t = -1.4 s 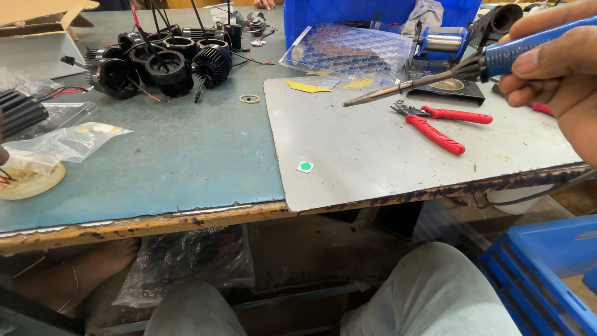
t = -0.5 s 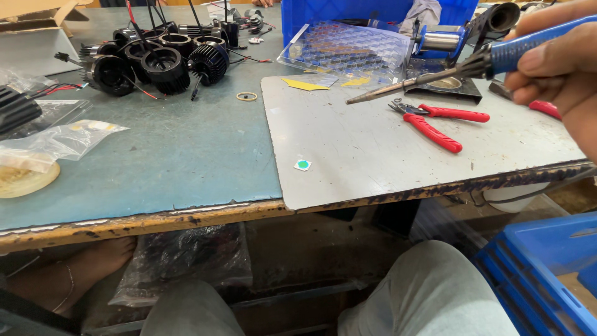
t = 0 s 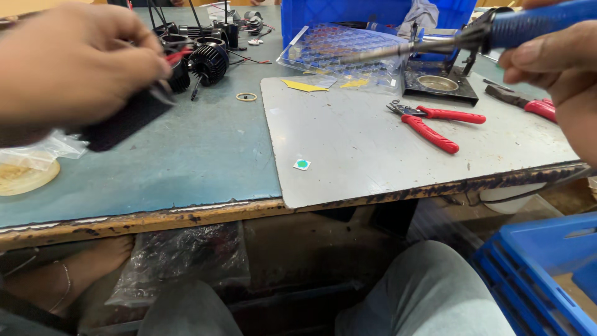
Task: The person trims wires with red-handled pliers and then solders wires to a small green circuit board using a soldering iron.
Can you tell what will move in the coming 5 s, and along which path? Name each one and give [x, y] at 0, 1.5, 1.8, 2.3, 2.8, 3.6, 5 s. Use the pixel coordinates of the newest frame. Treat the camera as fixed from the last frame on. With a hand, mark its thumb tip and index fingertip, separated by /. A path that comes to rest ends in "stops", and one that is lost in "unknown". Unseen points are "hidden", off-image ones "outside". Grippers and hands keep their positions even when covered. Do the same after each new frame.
blue soldering iron: [506, 30] [466, 73] [462, 78] [463, 90] [440, 116] [425, 120] [418, 109]
black finned lamp housing with wires: [129, 114] [191, 140] [193, 138] [196, 137] stops
left hand: [160, 71]/[156, 73] [273, 163]/[266, 172] [274, 164]/[269, 175] [275, 166]/[272, 174] [277, 166]/[274, 173] [280, 166]/[275, 173] [274, 167]/[275, 176]
right hand: [529, 56]/[531, 42] [494, 78]/[483, 45] [490, 86]/[483, 50] [490, 92]/[488, 62] [464, 116]/[456, 94] [445, 124]/[432, 101] [434, 120]/[424, 89]

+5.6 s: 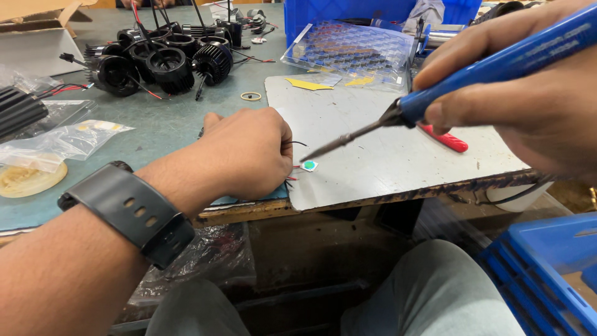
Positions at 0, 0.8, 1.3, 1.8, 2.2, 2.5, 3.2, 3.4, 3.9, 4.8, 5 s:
blue soldering iron: [417, 105] [463, 33] [400, 39] [438, 31] [434, 38] [339, 83] [322, 98] [322, 99] [321, 99] [445, 42] [491, 70]
left hand: [278, 164]/[279, 172] [279, 161]/[279, 170] [289, 160]/[284, 165] [293, 174]/[278, 172] [294, 170]/[283, 168] [294, 168]/[286, 169] [292, 164]/[283, 167] [294, 166]/[282, 169] stops
right hand: [437, 113]/[426, 84] [483, 42]/[482, 12] [390, 79]/[395, 18] [426, 80]/[433, 15] [434, 73]/[434, 18] [330, 138]/[326, 71] [313, 158]/[306, 87] [312, 160]/[306, 88] [310, 159]/[305, 88] [473, 51]/[457, 25] [530, 75]/[515, 43]

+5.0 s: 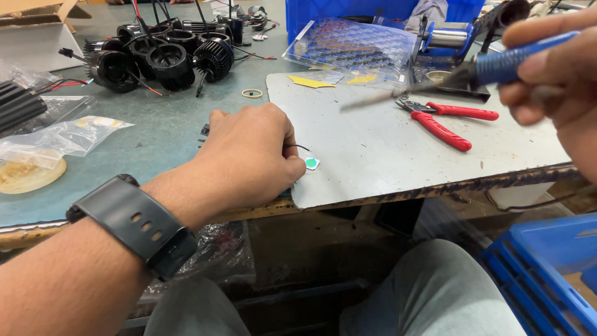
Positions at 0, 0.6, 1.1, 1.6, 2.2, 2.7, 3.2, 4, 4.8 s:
blue soldering iron: [494, 68] [439, 117] [437, 117] [432, 118] [448, 102] [407, 57] [311, 91] [327, 79] outside
black finned lamp housing with wires: [205, 133] [206, 133] [206, 134] [206, 135] [206, 134] [205, 131] [261, 136] [246, 146] [260, 125]
small green circuit board: [311, 163] [311, 163] [311, 163] [311, 163] [311, 163] [311, 160] [312, 162] [314, 165] [342, 81]
left hand: [294, 167]/[282, 171] [292, 166]/[282, 169] [291, 168]/[282, 169] [290, 167]/[282, 170] [293, 168]/[281, 169] [290, 159]/[283, 164] [280, 153]/[273, 156] [260, 170]/[258, 119] [284, 95]/[245, 64]
right hand: [534, 73]/[520, 41] [478, 114]/[457, 94] [477, 114]/[455, 94] [469, 115]/[449, 98] [490, 97]/[472, 77] [427, 60]/[417, 34] [304, 154]/[289, 80] [306, 146]/[300, 59] [340, 83]/outside

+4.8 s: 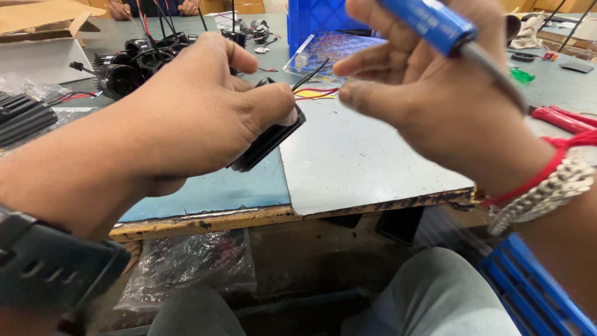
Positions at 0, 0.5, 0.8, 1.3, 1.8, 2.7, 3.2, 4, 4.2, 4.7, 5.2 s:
blue soldering iron: [401, 5] [379, 9] [381, 9] [409, 9] [423, 13] [428, 11] [489, 16] [547, 21] [555, 20] hidden hidden
black finned lamp housing with wires: [266, 131] [270, 133] [270, 134] [278, 128] [278, 111] [277, 92] [278, 84] [284, 99] [284, 94] [278, 32] [274, 20]
small green circuit board: [343, 90] [352, 87] [357, 85] [367, 83] [369, 80] [369, 78] [373, 72] [382, 45] [379, 45] [389, 30] [394, 12]
left hand: [289, 103]/[253, 74] [301, 102]/[255, 76] [301, 106]/[258, 72] [304, 108]/[263, 63] [314, 115]/[270, 59] [302, 118]/[263, 43] [297, 109]/[263, 37] [315, 81]/[283, 80] [306, 94]/[283, 101] [299, 77]/[267, 68] [266, 74]/[275, 63]
right hand: [341, 91]/[353, 0] [332, 92]/outside [333, 93]/outside [341, 93]/outside [344, 92]/[361, 10] [340, 96]/[367, 9] [370, 83]/[396, 1] [400, 43]/[408, 32] [403, 38]/[411, 30] [408, 27]/[402, 27] [399, 24]/[403, 34]

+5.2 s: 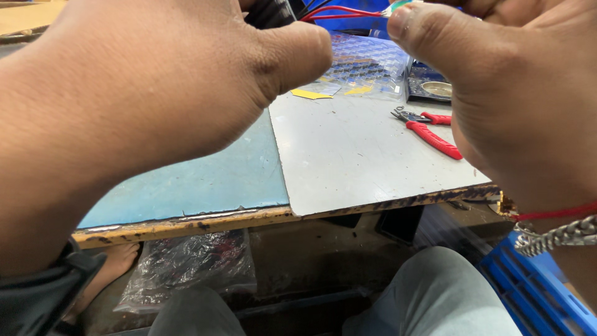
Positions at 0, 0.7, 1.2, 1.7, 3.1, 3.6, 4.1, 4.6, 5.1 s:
blue soldering iron: hidden hidden [389, 57] [367, 96] [323, 98] [312, 105] [325, 97] [313, 98] [339, 109]
black finned lamp housing with wires: [272, 15] [275, 26] [274, 133] [269, 150] [279, 162] [282, 164] [280, 166] [276, 156] [273, 150]
small green circuit board: [398, 7] [394, 26] [344, 136] [335, 166] [330, 185] [333, 182] [322, 177] [322, 175] [310, 178]
left hand: [264, 71]/[274, 60] [285, 83]/[265, 46] [291, 164]/[270, 96] [309, 168]/[314, 149] [302, 169]/[301, 167] [306, 169]/[303, 168] [309, 177]/[312, 168] [306, 175]/[312, 170] [304, 183]/[292, 180]
right hand: [403, 19]/[407, 30] [393, 42]/[406, 35] [334, 146]/[378, 45] [328, 175]/[355, 87] [338, 178]/[312, 91] [336, 178]/[301, 99] [329, 173]/[312, 93] [336, 165]/[298, 92] [317, 174]/[326, 101]

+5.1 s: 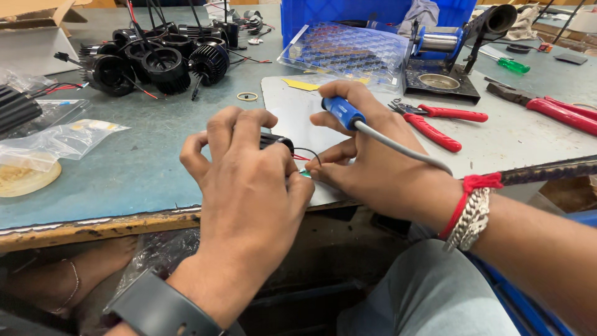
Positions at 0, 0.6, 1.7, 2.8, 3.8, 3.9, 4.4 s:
blue soldering iron: [334, 104] [336, 105] [338, 103] [337, 104] [339, 100] [346, 95] [501, 16]
black finned lamp housing with wires: [269, 146] [267, 147] [254, 146] stops
right hand: [313, 169]/[321, 96] [310, 168]/[327, 97] [312, 166]/[328, 96] [311, 165]/[327, 96] [315, 168]/[327, 91] [326, 155]/[335, 84] [542, 16]/[512, 29]

